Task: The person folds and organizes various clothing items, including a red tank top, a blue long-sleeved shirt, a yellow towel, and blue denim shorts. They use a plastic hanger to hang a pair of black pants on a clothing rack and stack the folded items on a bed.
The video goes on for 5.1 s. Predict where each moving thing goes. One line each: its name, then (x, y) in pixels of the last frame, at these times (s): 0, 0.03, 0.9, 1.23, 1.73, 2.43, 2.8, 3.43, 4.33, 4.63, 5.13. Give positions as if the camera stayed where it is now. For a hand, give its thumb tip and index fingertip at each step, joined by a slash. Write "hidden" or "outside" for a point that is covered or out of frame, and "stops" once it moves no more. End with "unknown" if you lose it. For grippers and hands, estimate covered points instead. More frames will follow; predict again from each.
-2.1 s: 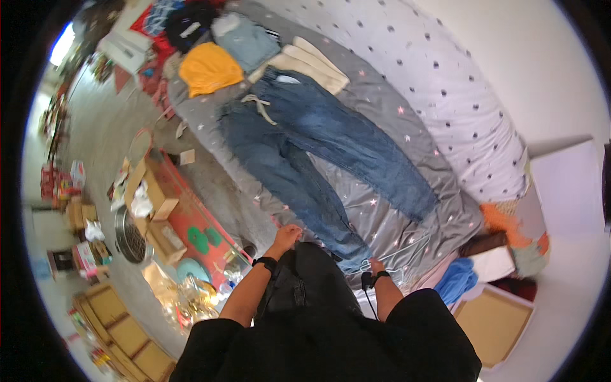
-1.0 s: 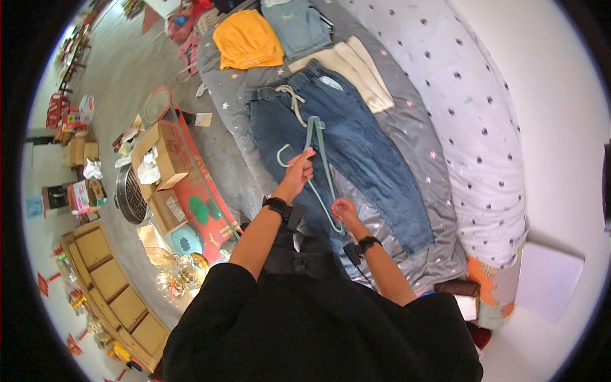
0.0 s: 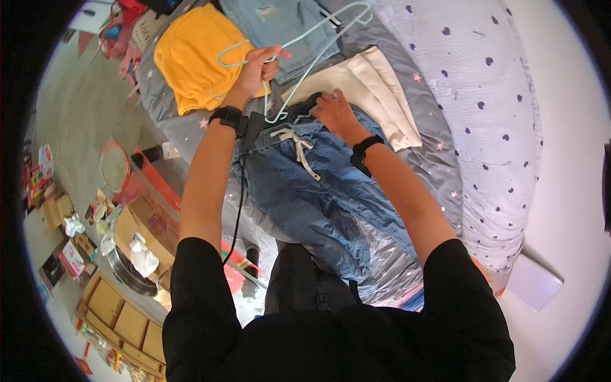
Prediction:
blue drawstring jeans: (320, 186) (319, 188) (324, 188) (322, 191) (347, 216) (396, 275) (380, 331) (359, 379) outside outside outside
mint green clothes hanger: (301, 57) (306, 58) (308, 93) (299, 108) (346, 174) (382, 324) (385, 368) outside outside stops
left hand: (275, 44)/(286, 53) (282, 44)/(292, 54) (278, 93)/(289, 104) (279, 109)/(282, 122) (346, 177)/(341, 175) (374, 312)/(412, 304) (391, 347)/(399, 345) outside outside stops
right hand: (326, 112)/(321, 109) (330, 115)/(324, 112) (346, 112)/(348, 108) (353, 98)/(354, 98) (384, 167)/(384, 158) (399, 335)/(406, 335) (361, 378)/(363, 380) outside outside outside outside

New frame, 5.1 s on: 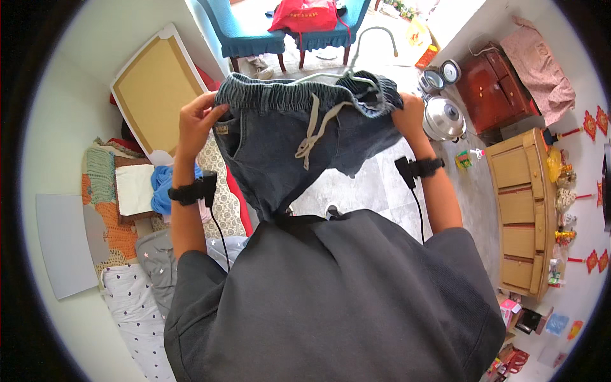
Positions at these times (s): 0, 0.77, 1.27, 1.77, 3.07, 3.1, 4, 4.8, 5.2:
blue drawstring jeans: (296, 141) (305, 142) (300, 131) (321, 135) (336, 143) (335, 145) (318, 143) (338, 138) (341, 147)
mint green clothes hanger: (344, 76) (336, 69) (333, 70) (360, 69) (353, 87) (352, 89) (321, 105) (309, 101) (274, 63)
left hand: (225, 103)/(226, 93) (237, 99)/(247, 104) (228, 92)/(236, 90) (259, 132)/(266, 125) (282, 143)/(278, 135) (284, 146)/(277, 136) (247, 114)/(243, 111) (327, 91)/(308, 103) (250, 56)/(242, 74)
right hand: (394, 100)/(393, 98) (398, 110)/(397, 109) (397, 113)/(394, 107) (405, 113)/(400, 115) (396, 127)/(391, 126) (396, 128)/(391, 126) (391, 126)/(391, 126) (377, 125)/(376, 113) (391, 135)/(388, 127)

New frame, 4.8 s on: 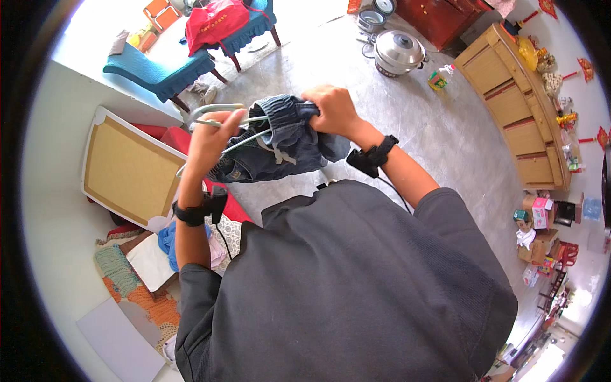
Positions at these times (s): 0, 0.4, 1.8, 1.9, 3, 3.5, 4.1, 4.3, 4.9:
blue drawstring jeans: (282, 143) (293, 145) (298, 139) (297, 140) (335, 56) outside outside outside outside
mint green clothes hanger: (229, 129) (180, 112) (262, 99) (262, 98) (347, 63) outside outside outside outside
left hand: (240, 109)/(230, 129) (154, 123)/(158, 142) (242, 87)/(236, 110) (250, 86)/(242, 109) (352, 59)/(341, 53) outside outside outside outside
right hand: (314, 107)/(307, 96) (338, 107)/(332, 100) (339, 98)/(341, 85) (342, 97)/(354, 74) (379, 65)/(388, 65) outside outside outside outside

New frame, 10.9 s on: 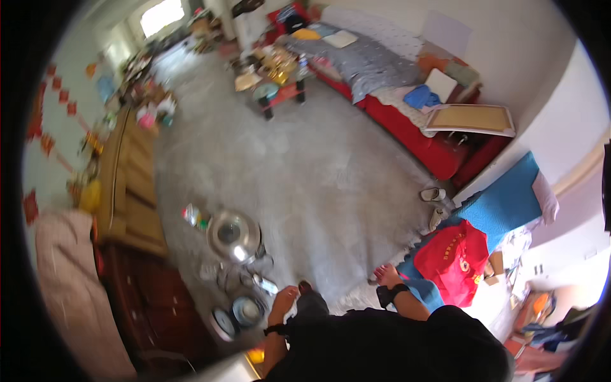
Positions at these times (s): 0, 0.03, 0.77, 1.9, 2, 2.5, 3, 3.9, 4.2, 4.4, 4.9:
folded cream towel: (340, 39) (340, 39) (340, 39) (340, 39) (340, 39) (340, 39) (344, 41) (338, 56) (337, 57) (338, 55) (344, 54)
left hand: (302, 292)/(303, 292) (299, 282)/(300, 281) (302, 127)/(303, 131) (338, 58)/(338, 60) (337, 53)/(337, 55) (340, 53)/(338, 56) (342, 51)/(342, 54) (327, 55)/(325, 57) (329, 52)/(327, 55) (330, 47)/(329, 50) (336, 45)/(334, 48)
right hand: (389, 266)/(385, 267) (388, 261)/(384, 263) (389, 161)/(386, 161) (383, 82)/(382, 83) (377, 67)/(376, 69) (358, 55)/(358, 57) (357, 45)/(358, 47) (349, 57)/(355, 61) (349, 58)/(354, 62) (350, 55)/(350, 59) (355, 51)/(356, 55)

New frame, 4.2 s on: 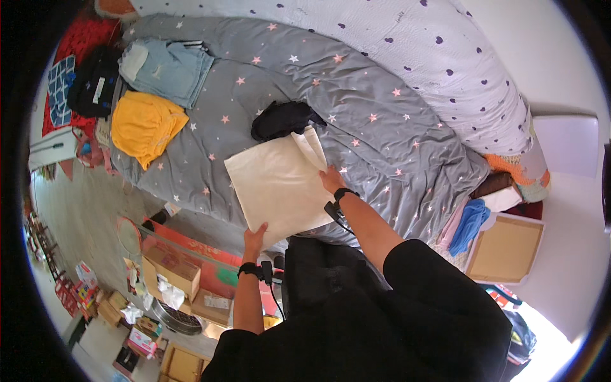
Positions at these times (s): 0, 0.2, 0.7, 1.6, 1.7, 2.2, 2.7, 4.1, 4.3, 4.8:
folded cream towel: (282, 186) (285, 189) (316, 206) (477, 226) (481, 222) (458, 216) (458, 216) hidden hidden hidden
left hand: (267, 221)/(264, 219) (266, 221)/(263, 217) (293, 230)/(283, 224) (497, 241)/(492, 236) (500, 238)/(495, 232) (438, 251)/(434, 248) (402, 285)/(398, 286) (239, 203)/(244, 209) (210, 190)/(210, 197) (130, 138)/(133, 140)
right hand: (317, 172)/(332, 164) (327, 180)/(327, 181) (369, 230)/(367, 224) (503, 264)/(500, 264) (506, 260)/(502, 259) (467, 258)/(464, 258) (438, 272)/(438, 272) (287, 163)/(289, 167) (240, 145)/(241, 146) (171, 131)/(178, 129)

